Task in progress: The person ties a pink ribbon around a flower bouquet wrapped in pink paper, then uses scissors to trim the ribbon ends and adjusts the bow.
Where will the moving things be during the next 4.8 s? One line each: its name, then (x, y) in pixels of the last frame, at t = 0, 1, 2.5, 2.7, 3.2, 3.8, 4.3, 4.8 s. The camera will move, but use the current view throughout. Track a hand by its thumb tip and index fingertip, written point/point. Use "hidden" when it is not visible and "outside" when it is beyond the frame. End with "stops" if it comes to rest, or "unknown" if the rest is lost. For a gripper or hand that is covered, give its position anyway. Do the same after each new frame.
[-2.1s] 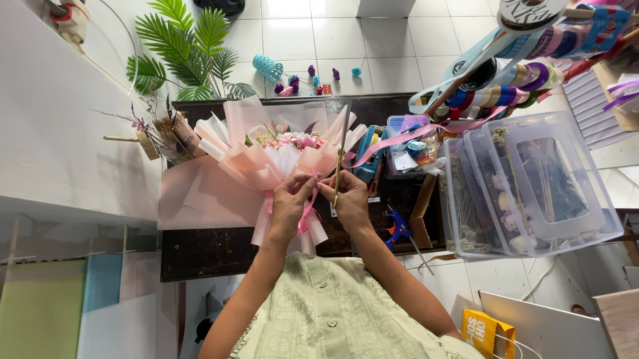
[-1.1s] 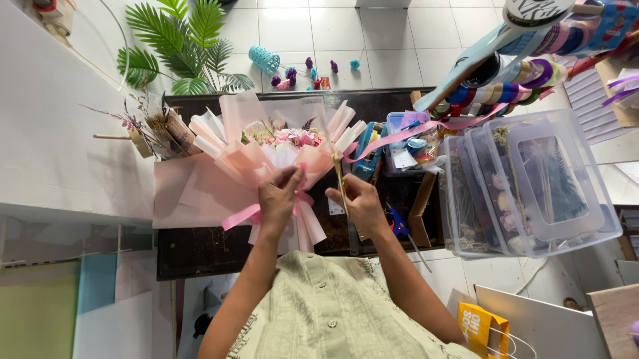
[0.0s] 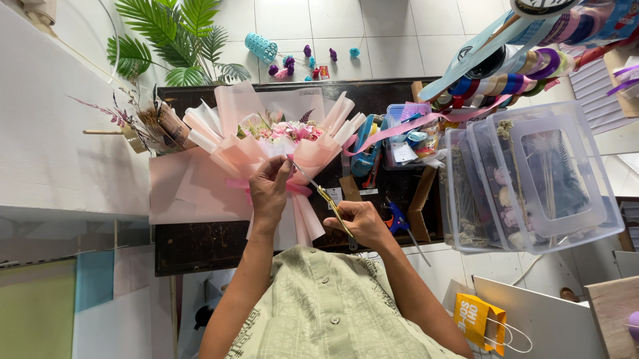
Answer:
gold-handled scissors: (323, 193) (324, 193) (350, 179) (351, 176) (347, 153) (329, 163) (354, 163) (356, 158)
pink satin ribbon bow: (281, 186) (282, 185) (277, 196) (282, 196) (304, 195) (306, 197) (299, 204) (300, 201)
left hand: (292, 160)/(292, 161) (297, 163)/(296, 163) (284, 203)/(281, 189) (290, 195)/(284, 194) (322, 194)/(313, 189) (312, 168)/(307, 159) (269, 213)/(262, 205) (282, 212)/(281, 213)
right hand: (326, 222)/(345, 227) (326, 222)/(347, 228) (338, 204)/(347, 214) (337, 203)/(346, 212) (322, 170)/(333, 175) (314, 196)/(325, 195) (332, 182)/(342, 185) (331, 178)/(341, 182)

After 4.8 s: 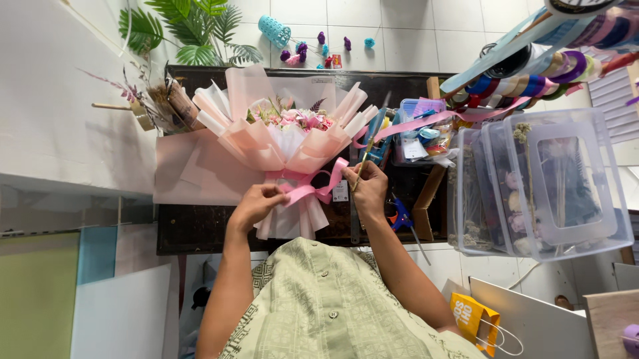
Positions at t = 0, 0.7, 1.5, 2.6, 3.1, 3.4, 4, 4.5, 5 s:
gold-handled scissors: (367, 150) (352, 147) (349, 149) (359, 137) (328, 183) stops
pink satin ribbon bow: (308, 189) (319, 186) (315, 185) (314, 189) (300, 177) stops
left hand: (288, 199)/(287, 200) (322, 164)/(315, 146) (321, 155)/(322, 155) (327, 159)/(325, 157) (297, 148)/(296, 146) (302, 152)/(299, 151) stops
right hand: (340, 168)/(351, 173) (321, 169)/(334, 174) (321, 170)/(333, 172) (335, 161)/(347, 170) (328, 213)/(347, 217) stops

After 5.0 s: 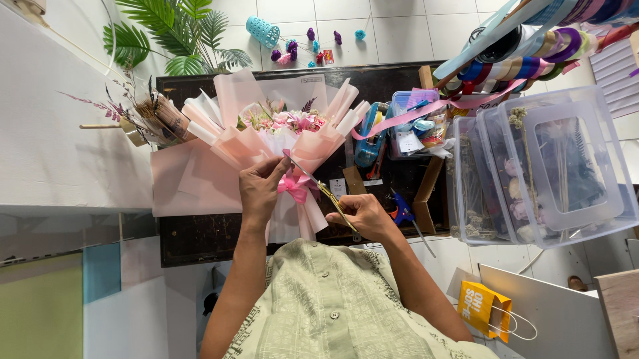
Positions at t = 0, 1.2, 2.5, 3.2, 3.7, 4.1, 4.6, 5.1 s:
gold-handled scissors: (323, 188) (323, 187) (349, 137) (340, 149) (339, 147) (346, 146) (348, 143) (346, 139)
pink satin ribbon bow: (295, 185) (297, 187) (319, 182) (321, 196) (319, 189) (322, 189) stops
left hand: (293, 158)/(291, 158) (297, 162)/(294, 161) (304, 168)/(316, 177) (324, 171)/(320, 168) (318, 159)/(314, 163) (325, 165)/(320, 162) (326, 167)/(311, 160) (333, 178)/(314, 172)
right hand: (328, 219)/(348, 222) (329, 219)/(348, 223) (326, 167)/(329, 168) (318, 174)/(323, 173) (314, 173)/(320, 168) (322, 171)/(326, 168) stops

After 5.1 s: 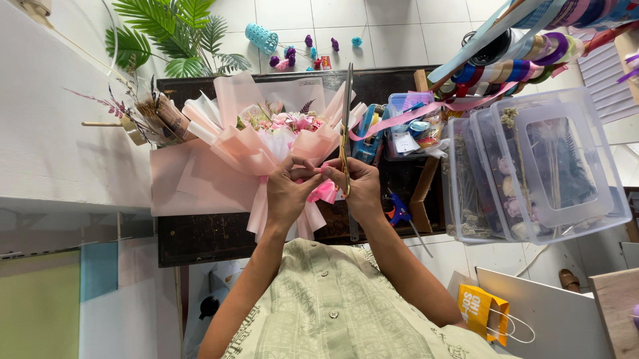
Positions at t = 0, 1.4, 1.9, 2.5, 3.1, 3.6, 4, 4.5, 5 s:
gold-handled scissors: (344, 137) (318, 167) (317, 184) (319, 185) (320, 185) (320, 184) (322, 186) (344, 173) (353, 191)
pink satin ribbon bow: (321, 189) (293, 180) (294, 185) (293, 187) (292, 188) (293, 188) (295, 190) (299, 189) (293, 192)
left hand: (331, 174)/(313, 169) (279, 151)/(277, 151) (283, 153)/(282, 154) (288, 156)/(285, 155) (289, 158)/(286, 158) (289, 158)/(285, 157) (292, 162)/(288, 161) (284, 159)/(285, 159) (277, 171)/(278, 162)
right hand: (320, 168)/(325, 163) (318, 204)/(334, 205) (323, 216)/(341, 218) (326, 215)/(346, 218) (327, 216)/(349, 219) (327, 218)/(350, 220) (328, 218)/(351, 221) (340, 203)/(355, 210) (345, 219)/(353, 221)

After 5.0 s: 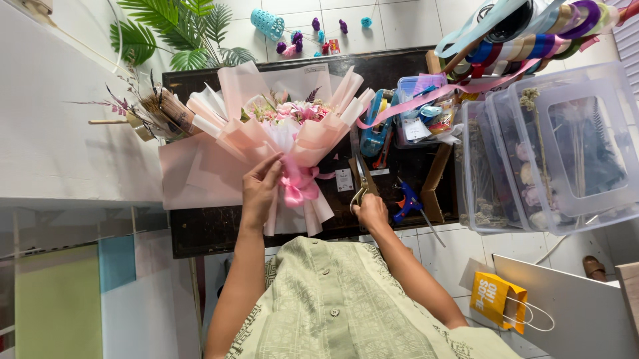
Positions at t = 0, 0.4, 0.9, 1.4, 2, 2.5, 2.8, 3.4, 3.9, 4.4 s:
gold-handled scissors: (361, 179) (359, 179) (352, 195) stops
pink satin ribbon bow: (299, 182) (317, 192) (337, 178) (329, 162) (323, 174) (288, 179) (288, 178) (303, 159) (306, 162) (291, 172)
left hand: (281, 161)/(283, 152) (308, 213)/(315, 194) (327, 181)/(324, 173) (327, 168)/(304, 137) (324, 179)/(304, 146) (299, 170)/(309, 153) (294, 170)/(307, 160) (286, 143)/(290, 139) (302, 155)/(301, 149) (287, 167)/(278, 163)
right hand: (354, 207)/(362, 210) (352, 196)/(357, 193) (352, 176)/(350, 149) (335, 164)/(338, 157) (329, 173)/(329, 175) (317, 173)/(308, 159) (317, 172)/(318, 165) (332, 158)/(337, 166) (335, 151)/(337, 173) (307, 166)/(309, 181)

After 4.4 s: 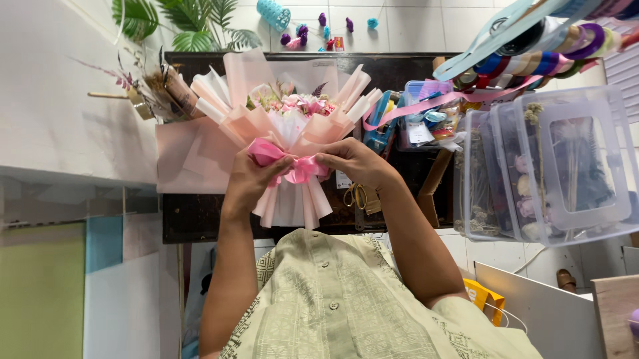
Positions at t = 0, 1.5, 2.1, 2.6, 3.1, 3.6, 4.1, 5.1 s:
pink satin ribbon bow: (299, 164) (287, 167) (289, 168) (297, 161) (299, 159) (300, 168) (320, 170) (346, 175)
left hand: (296, 158)/(286, 153) (269, 164)/(260, 145) (303, 166)/(299, 146) (303, 164)/(294, 144) (273, 149)/(276, 130) (254, 143)/(269, 137) (276, 148)/(300, 147) (344, 177)/(346, 168)
right hand: (316, 159)/(317, 174) (311, 159)/(312, 171) (290, 147)/(280, 144) (320, 171)/(318, 166) (325, 164)/(322, 167) (330, 192)/(345, 189) (347, 187)/(355, 187) (363, 163)/(366, 152)

